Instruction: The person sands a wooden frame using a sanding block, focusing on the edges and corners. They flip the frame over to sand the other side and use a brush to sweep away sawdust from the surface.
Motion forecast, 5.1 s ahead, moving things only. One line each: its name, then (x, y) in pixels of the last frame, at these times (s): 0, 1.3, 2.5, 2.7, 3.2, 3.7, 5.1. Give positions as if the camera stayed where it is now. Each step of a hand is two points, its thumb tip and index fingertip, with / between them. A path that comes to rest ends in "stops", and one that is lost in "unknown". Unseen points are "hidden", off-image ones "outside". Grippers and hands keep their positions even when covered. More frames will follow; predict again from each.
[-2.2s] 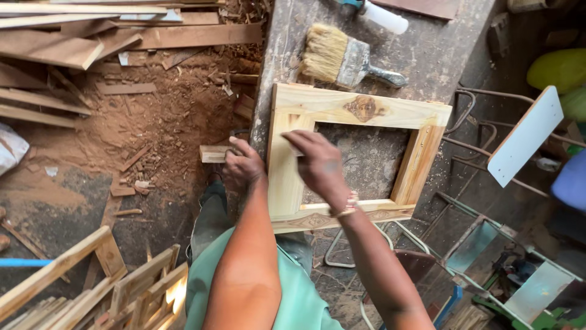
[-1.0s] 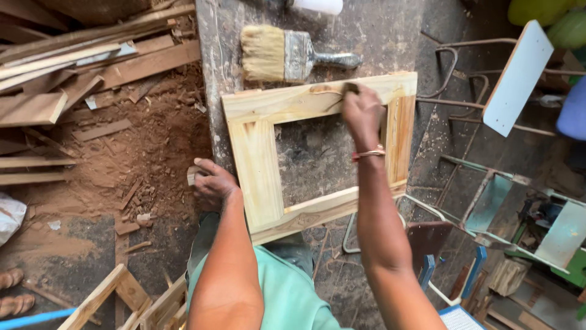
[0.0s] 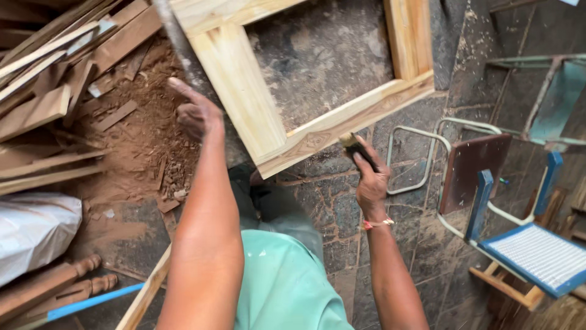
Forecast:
sanding block wrapped in dark sandpaper: (357, 150) (292, 151) (264, 188) (274, 166) (271, 162) (276, 191) (354, 139)
left hand: (170, 82)/(200, 107) (170, 83)/(194, 109) (176, 87)/(205, 109) (180, 86)/(204, 108) (180, 86)/(206, 108) (171, 83)/(196, 108) (175, 113)/(151, 86)
right hand: (358, 155)/(361, 138) (297, 167)/(281, 156) (272, 199)/(264, 173) (277, 186)/(264, 164) (277, 177)/(263, 162) (279, 196)/(269, 180) (367, 146)/(347, 137)

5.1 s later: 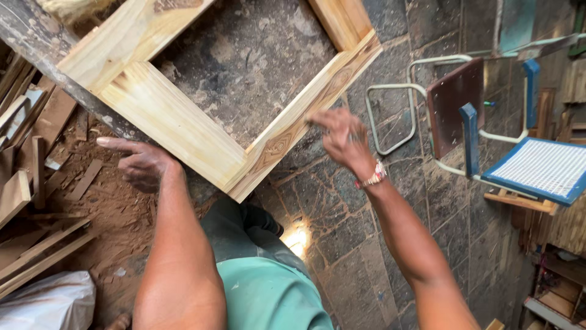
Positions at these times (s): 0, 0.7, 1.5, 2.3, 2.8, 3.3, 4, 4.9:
sanding block wrapped in dark sandpaper: (318, 122) (369, 62) (312, 127) (326, 149) (318, 129) (264, 187) (305, 134) (297, 181)
left hand: (134, 159)/(95, 144) (117, 134)/(101, 154) (97, 139)/(128, 158) (94, 142)/(140, 151) (99, 139)/(145, 150) (99, 135)/(144, 148) (102, 135)/(146, 148) (96, 140)/(142, 154)
right hand: (333, 125)/(311, 122) (382, 70)/(363, 63) (323, 120)/(300, 123) (318, 144)/(314, 132) (320, 133)/(309, 131) (274, 183)/(255, 173) (313, 150)/(295, 132) (295, 187)/(292, 169)

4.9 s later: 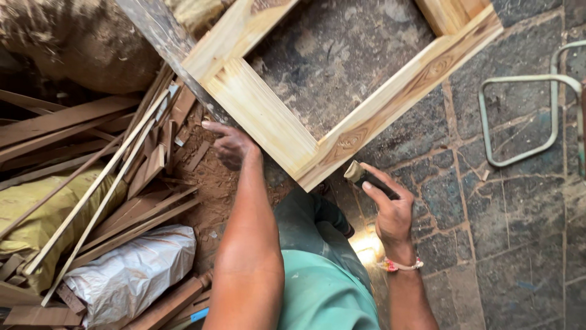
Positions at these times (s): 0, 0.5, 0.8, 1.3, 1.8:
sanding block wrapped in dark sandpaper: (368, 180) (370, 168) (374, 165) (381, 174) (442, 146)
right hand: (365, 185)/(364, 166) (367, 174)/(368, 154) (371, 172)/(372, 153) (380, 181)/(381, 161) (446, 152)/(445, 130)

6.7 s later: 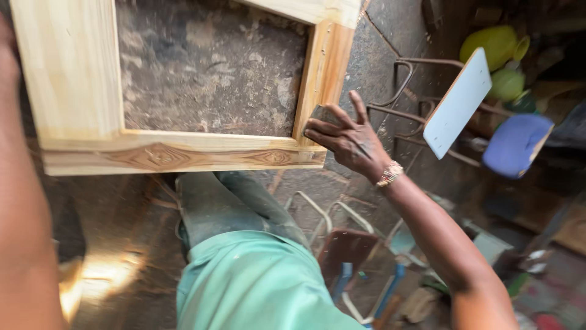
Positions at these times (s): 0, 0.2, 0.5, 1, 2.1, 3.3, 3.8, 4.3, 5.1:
rectangular wooden frame: (197, 73) (197, 73) (197, 73) (218, 60) (234, 23) (205, 77) (197, 59) (196, 64) (220, 71)
sanding block wrapped in dark sandpaper: (324, 120) (343, 142) (337, 207) (278, 255) hidden (285, 244) (275, 267) (298, 253) (313, 222)
right hand: (333, 140)/(311, 131) (343, 157)/(325, 147) (338, 215)/(332, 199) (281, 254)/(281, 239) (285, 225)/(287, 210) (283, 246)/(289, 233) (273, 271)/(278, 258) (298, 257)/(304, 246) (311, 228)/(318, 214)

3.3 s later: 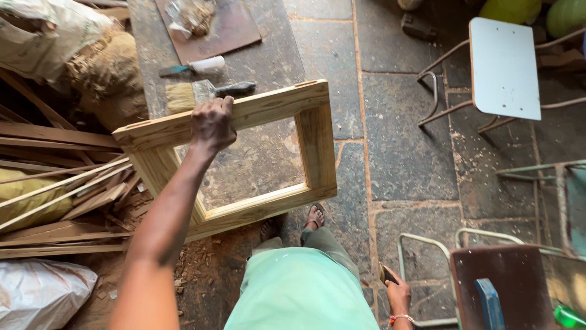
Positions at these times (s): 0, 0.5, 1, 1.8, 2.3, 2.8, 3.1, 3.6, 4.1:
rectangular wooden frame: (240, 160) (244, 160) (247, 163) (257, 158) stops
sanding block wrapped in dark sandpaper: (387, 276) (391, 304) (403, 279) (386, 234) (381, 235) (381, 232) (322, 189) (192, 157) (197, 146)
left hand: (223, 116)/(227, 104) (241, 129)/(237, 105) (247, 131)/(245, 104) (135, 191)/(127, 190) (266, 228)/(263, 217) (150, 186)/(155, 196) (164, 180)/(181, 200) (172, 183)/(193, 205) (177, 184)/(191, 203)
right hand: (386, 279)/(386, 264) (390, 309)/(391, 295) (403, 282)/(407, 271) (387, 240)/(389, 225) (380, 240)/(383, 224) (384, 233)/(383, 218) (326, 190)/(321, 175) (206, 159)/(190, 162) (196, 144)/(193, 148)

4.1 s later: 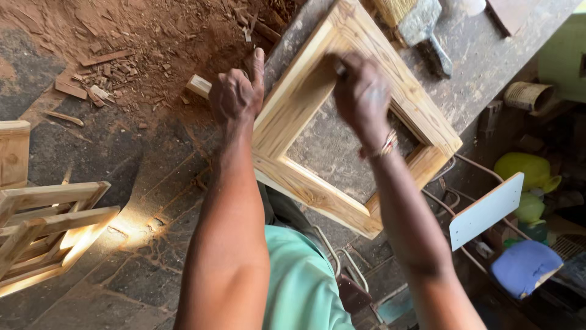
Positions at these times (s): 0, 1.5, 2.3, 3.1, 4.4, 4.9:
sanding block wrapped in dark sandpaper: (341, 66) (278, 145) (296, 124) (325, 106) (382, 61) (349, 56)
right hand: (343, 63)/(333, 60) (282, 152)/(272, 142) (291, 145)/(280, 138) (335, 108)/(320, 96) (382, 75)/(389, 54) (357, 59)/(348, 43)

